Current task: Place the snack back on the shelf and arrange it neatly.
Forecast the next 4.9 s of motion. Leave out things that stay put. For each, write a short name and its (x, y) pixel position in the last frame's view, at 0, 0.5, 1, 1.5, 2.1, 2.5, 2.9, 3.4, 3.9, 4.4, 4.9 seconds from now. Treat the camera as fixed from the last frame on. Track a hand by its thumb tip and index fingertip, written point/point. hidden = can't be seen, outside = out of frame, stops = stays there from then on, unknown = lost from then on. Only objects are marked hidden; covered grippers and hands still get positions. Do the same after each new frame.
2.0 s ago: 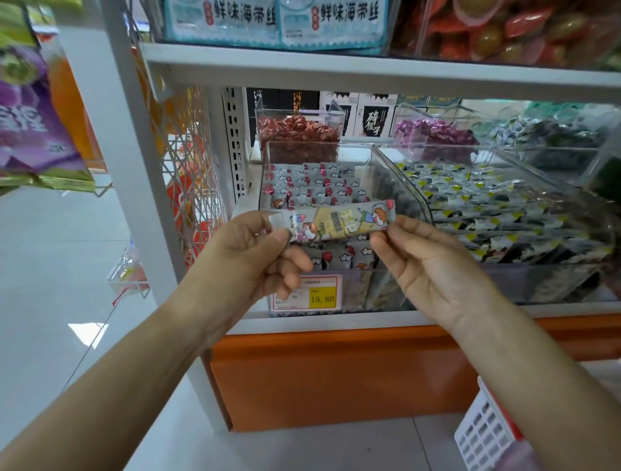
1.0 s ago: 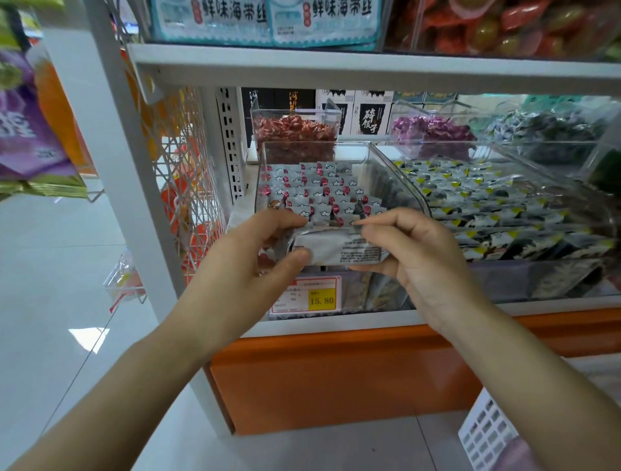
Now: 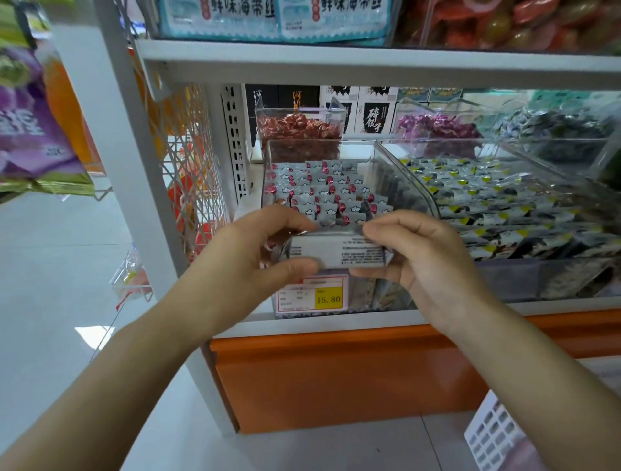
cartoon-printed snack bar packet: (335, 250) (328, 218) (301, 175) hidden hidden hidden hidden hidden hidden hidden hidden
cartoon-printed snack bar packet: hidden hidden hidden hidden (296, 155) (334, 218) (314, 228) (339, 226) (343, 232) (342, 242) (338, 258)
left hand: (322, 262)/(321, 232) (304, 210)/(301, 193) (296, 232)/(262, 178) (291, 237)/(265, 178) (274, 221)/(258, 171) (277, 208)/(287, 234) (250, 212)/(271, 240) (291, 246)/(299, 253) (297, 248)/(302, 234) (319, 259)/(311, 218) (321, 250)/(321, 240)
right hand: (361, 229)/(359, 236) (357, 231)/(348, 199) (302, 164)/(308, 147) (297, 146)/(285, 151) (320, 125)/(317, 125) (380, 204)/(376, 205) (377, 245)/(367, 231) (388, 228)/(389, 209) (386, 225)/(388, 214) (362, 233)/(357, 212) (354, 239)/(354, 243)

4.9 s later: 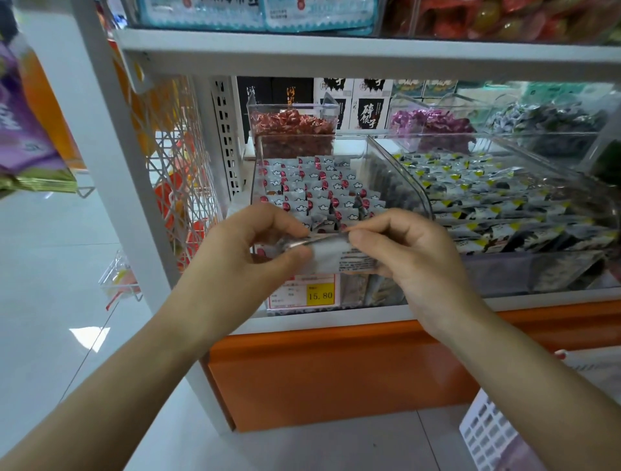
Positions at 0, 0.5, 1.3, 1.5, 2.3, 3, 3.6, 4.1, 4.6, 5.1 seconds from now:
cartoon-printed snack bar packet: (328, 253) (315, 267) (326, 255) (320, 250) (319, 224) (277, 168) hidden hidden hidden hidden
cartoon-printed snack bar packet: hidden hidden hidden hidden hidden hidden hidden (302, 139) (332, 222) (331, 220)
left hand: (311, 245)/(310, 235) (292, 248)/(297, 256) (298, 247)/(308, 231) (287, 236)/(300, 222) (286, 209)/(294, 211) (277, 222)/(257, 167) (277, 226)/(261, 166) (268, 208)/(253, 163) (273, 213)/(293, 227) (276, 221)/(287, 250)
right hand: (344, 234)/(345, 238) (339, 240)/(336, 246) (362, 243)/(344, 254) (364, 251)/(342, 244) (338, 219)/(344, 179) (267, 170)/(274, 147) (270, 171)/(269, 170) (331, 116)/(331, 120) (382, 214)/(378, 214) (382, 226)/(384, 221)

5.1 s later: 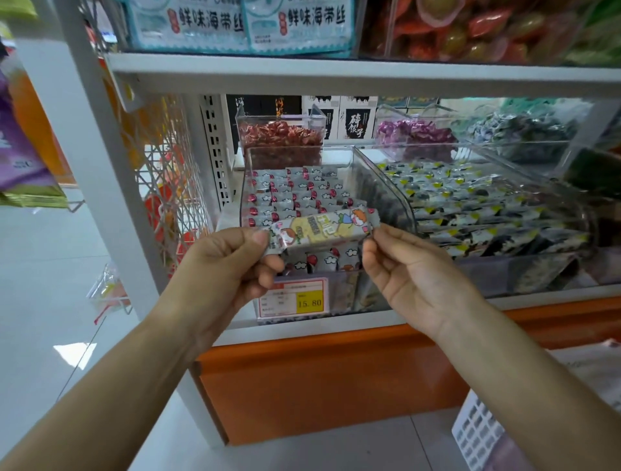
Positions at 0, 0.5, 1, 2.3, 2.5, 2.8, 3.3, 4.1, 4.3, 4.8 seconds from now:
cartoon-printed snack bar packet: (318, 229) (331, 241) (325, 239) (325, 266) (324, 265) (327, 262) (304, 232) (274, 165) (274, 169) hidden
left hand: (265, 232)/(276, 259) (285, 257)/(297, 248) (277, 250)/(300, 227) (303, 259)/(299, 255) (305, 266)/(307, 240) (302, 253)/(315, 234) (266, 211)/(271, 238) (286, 226)/(256, 175) stops
right hand: (367, 234)/(369, 229) (379, 214)/(377, 226) (361, 232)/(348, 216) (347, 234)/(344, 244) (350, 241)/(347, 249) (360, 249)/(351, 255) (335, 239)/(323, 227) (275, 154)/(282, 145) (266, 167)/(275, 149) (271, 156)/(263, 157)

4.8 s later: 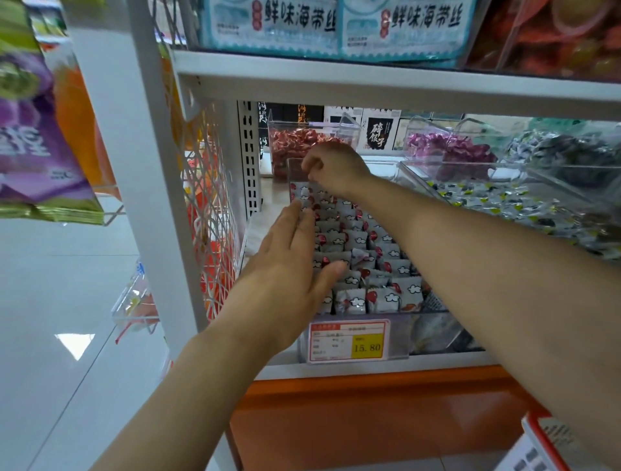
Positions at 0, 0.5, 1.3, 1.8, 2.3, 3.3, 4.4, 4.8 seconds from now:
cartoon-printed snack bar packet: hidden (313, 172) (435, 268) (423, 268) (422, 280) (419, 312) (398, 279) (377, 194)
left hand: (343, 257)/(309, 193) (346, 266)/(313, 194) (370, 263)/(384, 282) (373, 303)/(383, 273) (368, 297)/(396, 263) (368, 280)/(375, 310) (353, 260)/(363, 262) (337, 224)/(312, 195)
right hand: (313, 169)/(303, 169) (329, 145)/(331, 149) (487, 259)/(485, 259) (474, 268)/(469, 254) (466, 270)/(457, 254) (450, 280)/(452, 306) (465, 279)/(421, 266) (407, 192)/(406, 191)

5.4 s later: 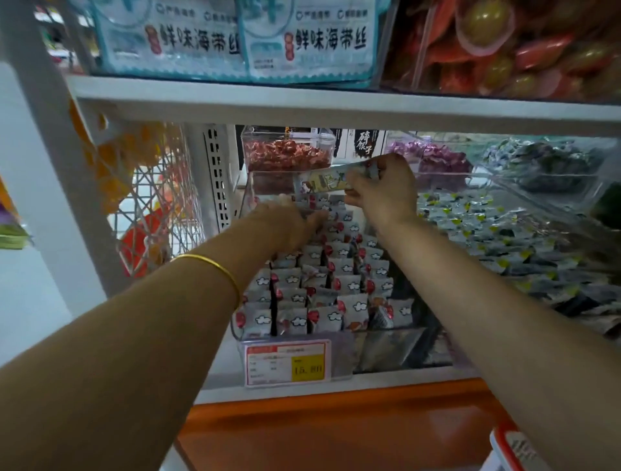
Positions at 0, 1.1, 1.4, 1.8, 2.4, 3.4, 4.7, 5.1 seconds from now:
cartoon-printed snack bar packet: hidden hidden hidden (264, 185) (329, 260) (343, 276) (336, 326) (346, 312)
left hand: (326, 212)/(284, 206) (283, 251)/(249, 198) (282, 248)/(251, 198) (281, 247)/(251, 199) (284, 276)/(264, 257) (278, 300)/(285, 280) (301, 286)/(295, 319) (330, 323)/(318, 295)
right hand: (350, 170)/(359, 167) (261, 208)/(260, 211) (273, 184)/(270, 186) (262, 160)/(265, 162) (379, 244)/(375, 247) (396, 283)/(399, 259) (367, 287)/(361, 306) (382, 275)/(370, 291)

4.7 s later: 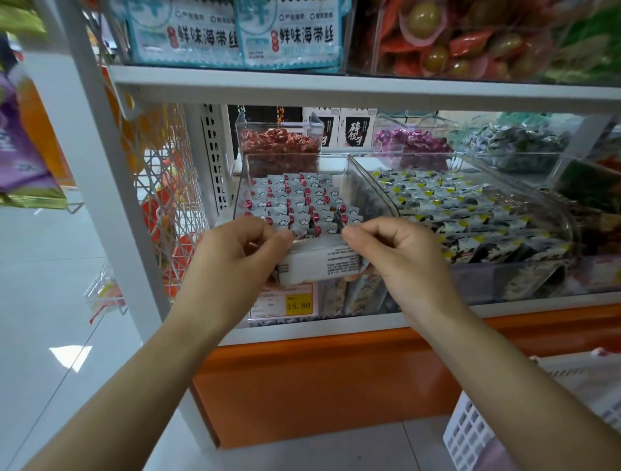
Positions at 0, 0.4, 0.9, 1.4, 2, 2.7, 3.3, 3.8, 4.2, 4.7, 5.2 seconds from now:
cartoon-printed snack bar packet: (318, 258) (327, 249) (341, 176) (321, 152) (282, 151) hidden hidden hidden hidden hidden hidden
cartoon-printed snack bar packet: hidden hidden hidden hidden hidden hidden hidden (286, 265) (330, 209) (332, 224) (334, 230)
left hand: (290, 227)/(287, 254) (313, 251)/(305, 236) (316, 186)/(302, 185) (314, 184)/(273, 172) (314, 188)/(284, 186) (272, 211)/(237, 173) (259, 210)/(240, 178) (272, 260)/(246, 211) (291, 233)/(270, 191) (278, 222)/(294, 248) (290, 244)/(296, 261)
right hand: (343, 229)/(337, 242) (355, 222)/(346, 235) (353, 165)/(355, 165) (322, 140)/(336, 143) (283, 140)/(297, 134) (257, 168)/(255, 177) (302, 217)/(290, 211) (270, 250)/(275, 253) (376, 182)/(369, 186) (379, 207)/(381, 216) (390, 208)/(378, 219)

